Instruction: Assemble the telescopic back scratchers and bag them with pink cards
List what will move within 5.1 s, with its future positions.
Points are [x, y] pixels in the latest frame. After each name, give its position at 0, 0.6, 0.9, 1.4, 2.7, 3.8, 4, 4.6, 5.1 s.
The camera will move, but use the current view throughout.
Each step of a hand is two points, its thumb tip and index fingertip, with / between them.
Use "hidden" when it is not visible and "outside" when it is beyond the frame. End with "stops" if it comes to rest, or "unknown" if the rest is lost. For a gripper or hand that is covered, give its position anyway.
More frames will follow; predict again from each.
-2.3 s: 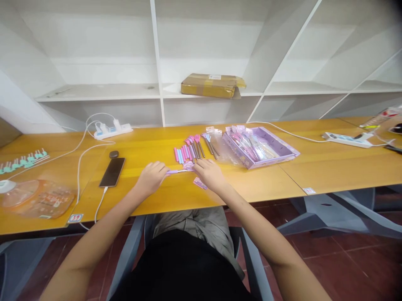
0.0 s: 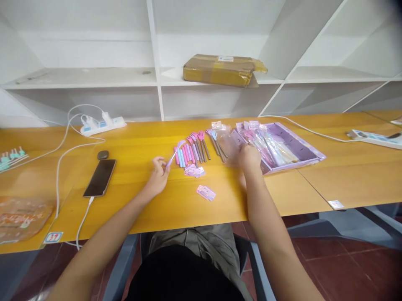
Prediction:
purple telescopic back scratcher: [174, 156] [174, 155] [176, 154] [178, 162] [172, 169] [164, 164] [161, 162] [159, 156] [152, 157]
clear plastic bag: [231, 149] [207, 149] [165, 158] [168, 182] [147, 159] [139, 157] [129, 148] [154, 155] [152, 157]
left hand: [169, 168]/[164, 162] [180, 176]/[180, 169] [183, 179]/[179, 172] [183, 176]/[178, 177] [149, 153]/[149, 158] [151, 151]/[153, 155] [154, 153]/[156, 157] [174, 168]/[168, 163] [166, 162]/[162, 162]
right hand: [239, 150]/[239, 149] [199, 146]/[197, 146] [166, 168]/[160, 169] [176, 161]/[178, 164] [183, 172]/[175, 171] [182, 175]/[177, 167] [179, 174]/[177, 164] [175, 175]/[172, 167] [178, 173]/[173, 166]

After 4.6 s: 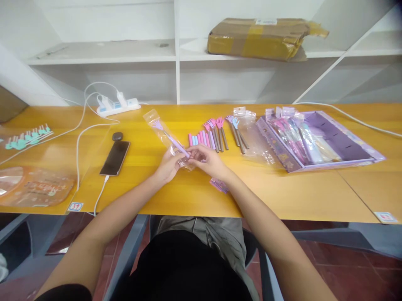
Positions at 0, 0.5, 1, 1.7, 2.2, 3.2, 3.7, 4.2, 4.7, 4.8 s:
purple telescopic back scratcher: [172, 140] [165, 140] [169, 139] [177, 137] [177, 139] [191, 152] [190, 179] [185, 192] [184, 195] [183, 196]
clear plastic bag: [168, 138] [165, 140] [167, 137] [174, 133] [175, 137] [191, 147] [190, 174] [185, 191] [184, 194] [183, 195]
left hand: [188, 153]/[182, 148] [180, 147]/[175, 146] [184, 149]/[181, 148] [194, 161]/[189, 153] [193, 157]/[192, 154] [195, 175]/[198, 168] [184, 150]/[186, 149] [184, 149]/[181, 154] [182, 146]/[180, 157] [182, 146]/[180, 157]
right hand: [188, 161]/[186, 153] [191, 159]/[187, 152] [188, 164]/[188, 164] [191, 157]/[190, 154] [195, 149]/[196, 160] [197, 146]/[198, 149] [186, 174]/[189, 172] [204, 152]/[210, 155] [210, 166]/[215, 160] [209, 163]/[217, 160]

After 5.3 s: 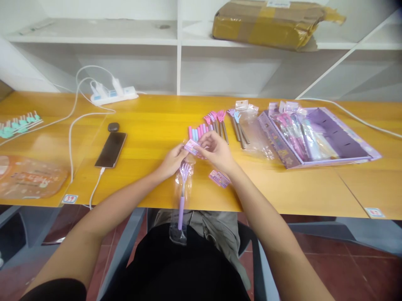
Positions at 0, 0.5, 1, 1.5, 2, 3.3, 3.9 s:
purple telescopic back scratcher: [183, 196] [184, 197] [185, 197] [185, 197] [187, 194] [188, 198] [191, 193]
clear plastic bag: [182, 196] [184, 196] [185, 196] [185, 196] [187, 193] [188, 196] [191, 191]
left hand: [191, 148]/[190, 152] [198, 158]/[194, 154] [197, 157]/[197, 149] [198, 157]/[197, 151] [194, 154]/[194, 147] [197, 163]/[196, 152] [198, 161]/[189, 138]
right hand: [194, 148]/[201, 143] [198, 145]/[202, 130] [199, 147]/[197, 129] [198, 149]/[195, 131] [202, 144]/[199, 132] [200, 141]/[200, 135] [198, 144]/[197, 137]

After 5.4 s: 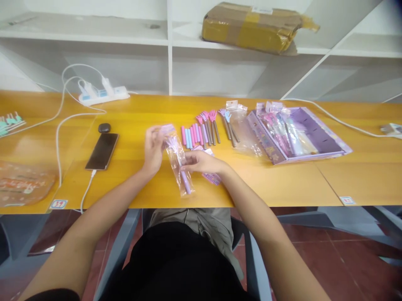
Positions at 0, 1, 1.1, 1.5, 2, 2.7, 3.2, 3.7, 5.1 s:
purple telescopic back scratcher: [180, 166] [277, 129] [277, 126] hidden hidden hidden hidden hidden hidden
clear plastic bag: [178, 162] [275, 126] [276, 124] hidden hidden hidden hidden hidden hidden
pink card: [166, 131] [264, 108] [264, 105] hidden hidden hidden hidden hidden hidden
pink handle grip: [183, 136] [183, 136] [183, 136] [179, 135] [176, 141] [182, 146] [188, 148] [189, 149] [190, 153]
telescopic rod with pink claw: [214, 127] [214, 127] [214, 127] [214, 127] [212, 126] [228, 119] [228, 140] [228, 140] [224, 143]
left hand: [164, 134]/[159, 132] [175, 143]/[176, 143] [179, 146]/[181, 145] [180, 143]/[182, 143] [174, 148]/[175, 142] [183, 148]/[180, 152] [186, 151]/[185, 154] [187, 152]/[185, 156] [189, 155]/[192, 157]
right hand: [179, 171]/[181, 167] [276, 133]/[273, 136] [277, 134]/[275, 133] [220, 129]/[218, 131] [213, 138]/[216, 140] [216, 128]/[217, 133] [213, 132]/[209, 138] [213, 136]/[207, 130] [206, 143]/[199, 141]

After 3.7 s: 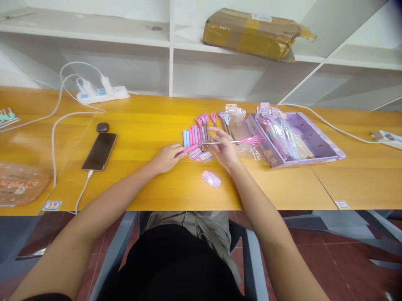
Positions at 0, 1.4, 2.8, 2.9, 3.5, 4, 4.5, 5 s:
pink handle grip: [189, 150] [190, 155] [185, 158] [185, 158] [182, 159] [183, 161] [184, 158] [185, 168]
telescopic rod with pink claw: [230, 142] [227, 145] [215, 151] [214, 152] [206, 156] [204, 159] [204, 155] [204, 170]
left hand: [187, 153]/[185, 157] [189, 156]/[192, 158] [187, 155]/[185, 164] [188, 155]/[184, 165] [190, 158]/[185, 167] [191, 160]/[185, 168] [188, 153]/[180, 166] [188, 172]/[184, 175]
right hand: [214, 138]/[208, 131] [207, 144]/[200, 142] [233, 129]/[222, 137] [231, 130]/[221, 138] [214, 138]/[208, 147] [206, 142]/[203, 151] [206, 151]/[206, 132] [208, 170]/[201, 163]

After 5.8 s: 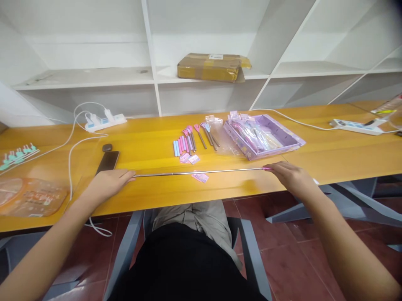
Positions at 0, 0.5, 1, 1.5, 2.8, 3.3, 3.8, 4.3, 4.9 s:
pink handle grip: [130, 176] [129, 177] [172, 175] [173, 178] [123, 177] [123, 179] [139, 185] [170, 184] [170, 185]
telescopic rod with pink claw: [202, 172] [205, 173] [198, 169] [188, 177] [197, 171] [198, 173] [195, 176] [182, 181] [182, 183]
left hand: [134, 178]/[134, 176] [132, 178]/[132, 179] [170, 179]/[170, 178] [175, 181]/[173, 182] [128, 179]/[128, 177] [125, 181]/[127, 178] [142, 186]/[145, 184] [173, 186]/[171, 187] [173, 187]/[172, 187]
right hand: [268, 171]/[264, 171] [272, 172]/[271, 170] [219, 167]/[216, 169] [194, 176]/[193, 176] [260, 165]/[262, 168] [261, 167]/[261, 169] [242, 169]/[241, 171] [187, 180]/[189, 182] [187, 181]/[189, 182]

